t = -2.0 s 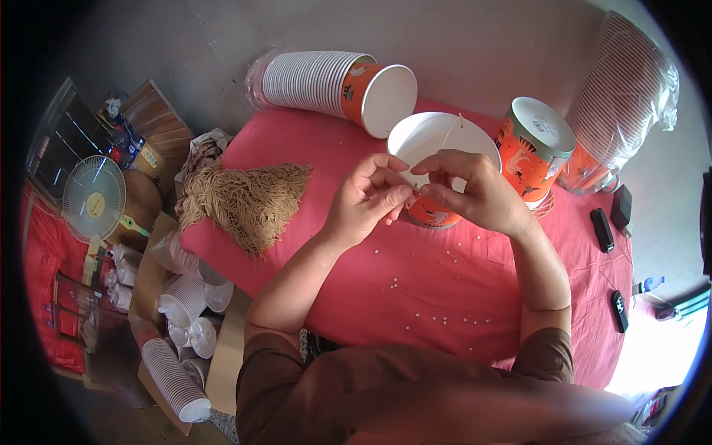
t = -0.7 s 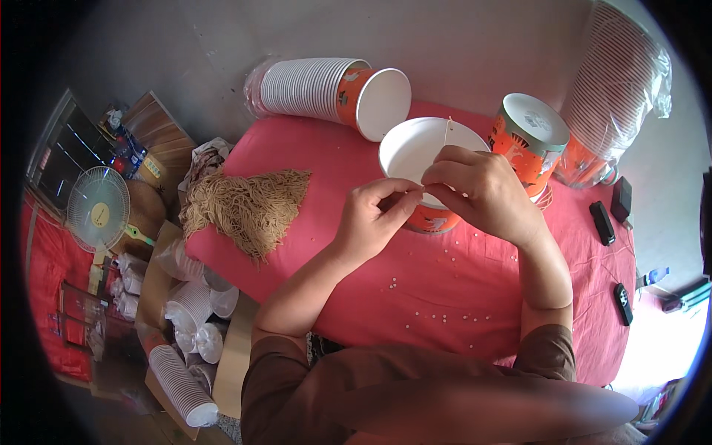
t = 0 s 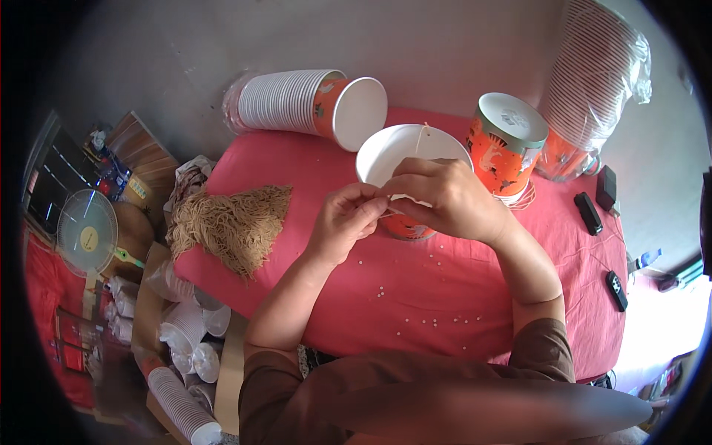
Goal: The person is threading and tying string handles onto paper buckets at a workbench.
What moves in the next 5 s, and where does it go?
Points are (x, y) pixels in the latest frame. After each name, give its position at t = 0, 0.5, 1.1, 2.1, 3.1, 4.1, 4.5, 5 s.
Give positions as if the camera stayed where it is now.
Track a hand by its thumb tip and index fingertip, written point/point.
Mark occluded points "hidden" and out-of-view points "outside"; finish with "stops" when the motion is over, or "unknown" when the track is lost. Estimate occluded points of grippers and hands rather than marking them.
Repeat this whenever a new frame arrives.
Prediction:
tan twine string: (389, 199) (388, 202) (397, 200) (390, 205) (416, 149) (414, 151) stops
left hand: (381, 203)/(387, 202) (379, 203)/(385, 203) (378, 203)/(383, 203) (381, 205)/(386, 202) (391, 212)/(389, 205) (384, 206)/(380, 201) (381, 207)/(380, 206) (366, 197)/(367, 198)
right hand: (401, 204)/(393, 191) (401, 205)/(401, 194) (414, 195)/(414, 188) (403, 206)/(404, 197) (399, 206)/(403, 198) (391, 198)/(395, 202) (387, 201)/(401, 206) (388, 208)/(386, 195)

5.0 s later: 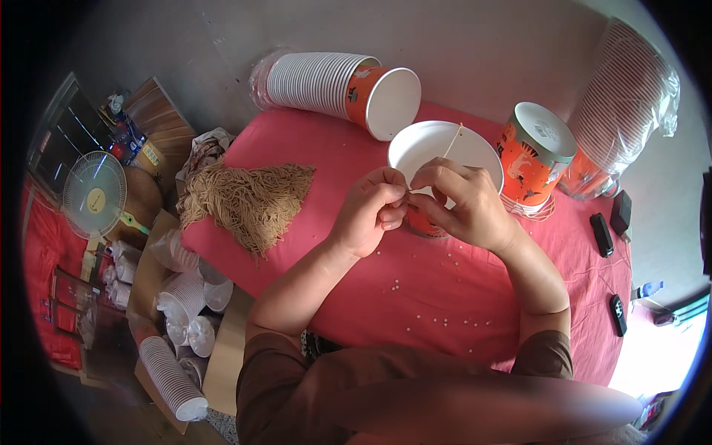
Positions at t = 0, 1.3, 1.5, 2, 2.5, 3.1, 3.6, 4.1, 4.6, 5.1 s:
orange paper bucket: (443, 174) (439, 174) (438, 172) (437, 172) (438, 177) (436, 181) (441, 182) (441, 183) (437, 182) (417, 180)
tan twine string: (448, 148) (423, 181) (425, 181) (425, 182) (459, 154) (430, 182) (444, 173) (445, 175) (444, 172) (432, 136)
left hand: (398, 187)/(399, 189) (406, 185)/(408, 184) (406, 187)/(407, 187) (406, 191)/(408, 185) (413, 198)/(411, 190) (402, 199)/(399, 193) (403, 205)/(399, 200) (388, 206)/(404, 181) (400, 207)/(396, 191) (373, 169)/(370, 155)
right hand: (420, 201)/(421, 187) (441, 180)/(442, 173) (444, 176)/(446, 170) (444, 180)/(446, 174) (430, 204)/(428, 190) (457, 180)/(458, 170) (496, 143)/(495, 139) (493, 142)/(495, 140) (494, 140)/(496, 138) (479, 171)/(483, 143)

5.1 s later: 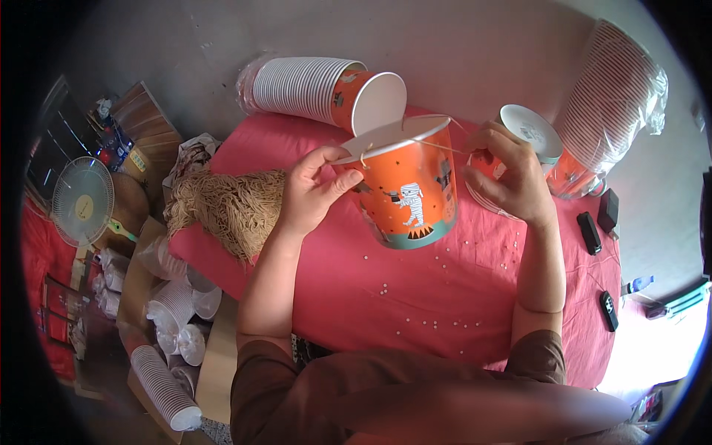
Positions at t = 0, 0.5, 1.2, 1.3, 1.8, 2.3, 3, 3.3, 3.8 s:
orange paper bucket: (403, 184) (394, 175) (543, 93) (544, 105) (525, 144) (519, 152) stops
tan twine string: (417, 140) (386, 132) hidden hidden hidden hidden hidden hidden hidden
left hand: (358, 173)/(355, 160) (331, 148)/(341, 142) (348, 158)/(353, 151) (349, 158)/(354, 152) (352, 162)/(357, 156) (356, 163)/(361, 159) (359, 162)/(360, 154) (346, 164)/(341, 151) (351, 164)/(339, 145)
right hand: (465, 174)/(468, 145) (444, 225)/(433, 160) (587, 59)/(572, 78) (581, 68)/(573, 92) (556, 109)/(555, 135) (553, 123)/(551, 153) (564, 125)/(564, 124) (438, 148)/(438, 134) (368, 148)/(371, 140)

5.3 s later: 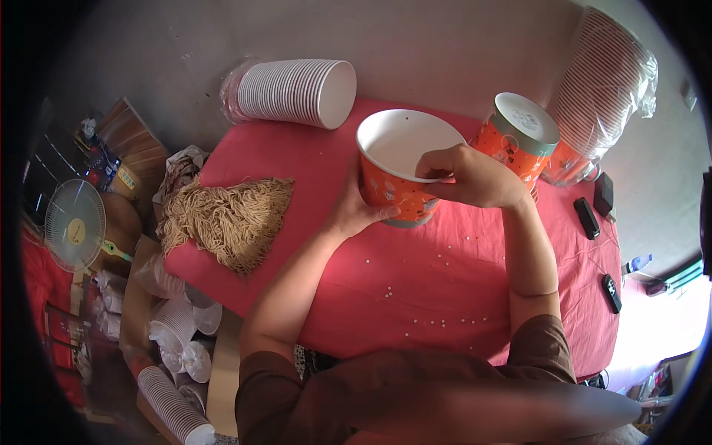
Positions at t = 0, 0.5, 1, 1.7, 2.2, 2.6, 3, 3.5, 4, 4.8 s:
orange paper bucket: (408, 166) (406, 188) (408, 182) (410, 182) (411, 177) (418, 171) stops
tan twine string: hidden hidden hidden hidden hidden (354, 246) (360, 251) (360, 252) (385, 204) (389, 195)
left hand: (404, 213)/(370, 145) (354, 199)/(362, 181) (248, 193)/(248, 189) (258, 190)/(257, 189) (427, 248)/(429, 239) (362, 198)/(364, 194) (374, 213)/(379, 210) (377, 216)/(382, 211) (379, 210)/(376, 206) (385, 200)/(380, 199)
right hand: (431, 192)/(426, 183) (398, 227)/(405, 218) (398, 223)/(403, 213) (398, 224)/(402, 212) (404, 228)/(402, 212) (392, 200)/(397, 181) (388, 215)/(378, 200) (390, 218)/(387, 202) (405, 189)/(400, 174) (405, 188)/(399, 185)

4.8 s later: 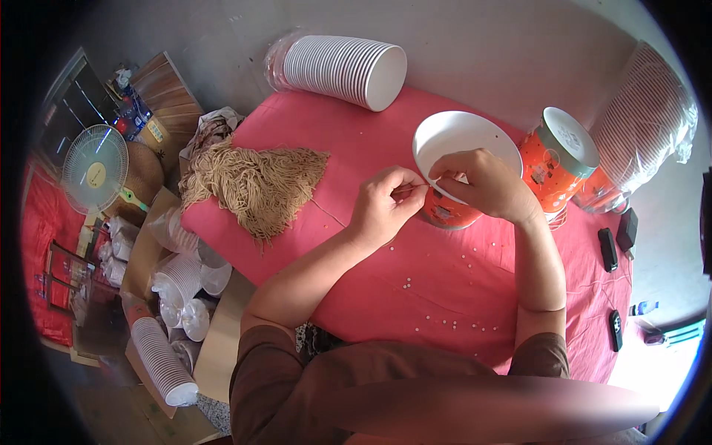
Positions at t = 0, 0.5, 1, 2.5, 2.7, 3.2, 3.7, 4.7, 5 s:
tan twine string: (427, 185) (436, 177) (476, 176) (445, 183) (447, 172) (449, 160) (438, 163) (450, 181) (445, 190)
left hand: (422, 189)/(418, 187) (423, 193)/(415, 184) (407, 188)/(410, 183) (413, 152)/(426, 143) (425, 150)/(436, 148) (437, 178)/(439, 175) (414, 154)/(422, 157) (426, 170)/(428, 166) (429, 174)/(433, 171)
right hand: (444, 180)/(439, 176) (457, 168)/(457, 165) (646, 142)/(639, 130) (467, 188)/(465, 186) (462, 172)/(459, 166) (465, 157)/(456, 151) (456, 175)/(454, 165) (466, 172)/(464, 166) (454, 177)/(455, 171)

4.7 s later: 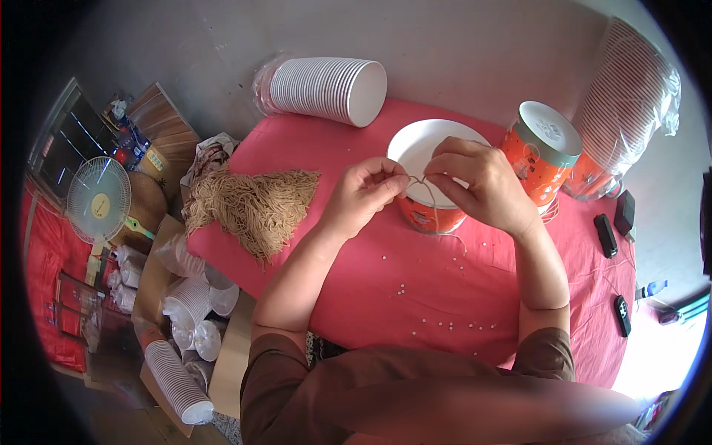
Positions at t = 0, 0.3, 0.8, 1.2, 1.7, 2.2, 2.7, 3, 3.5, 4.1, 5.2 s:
tan twine string: (427, 189) (423, 198) (420, 210) (419, 216) (423, 214) (435, 228) (416, 198) (410, 178) (417, 174) stops
left hand: (404, 181)/(406, 177) (407, 184)/(411, 181) (411, 194)/(410, 187) (407, 190)/(406, 185) (409, 188)/(408, 183) (400, 181)/(403, 181) (397, 177)/(404, 176) (401, 181)/(405, 176) (401, 178)/(402, 173) (404, 179)/(404, 176) (400, 184)/(397, 177)
right hand: (441, 178)/(437, 173) (429, 185)/(429, 179) (428, 188)/(427, 181) (423, 183)/(417, 182) (420, 184)/(425, 191) (411, 194)/(418, 183) (415, 185)/(419, 176) (418, 182)/(421, 173) (434, 174)/(436, 169) (438, 170)/(438, 163) (449, 168)/(450, 162)

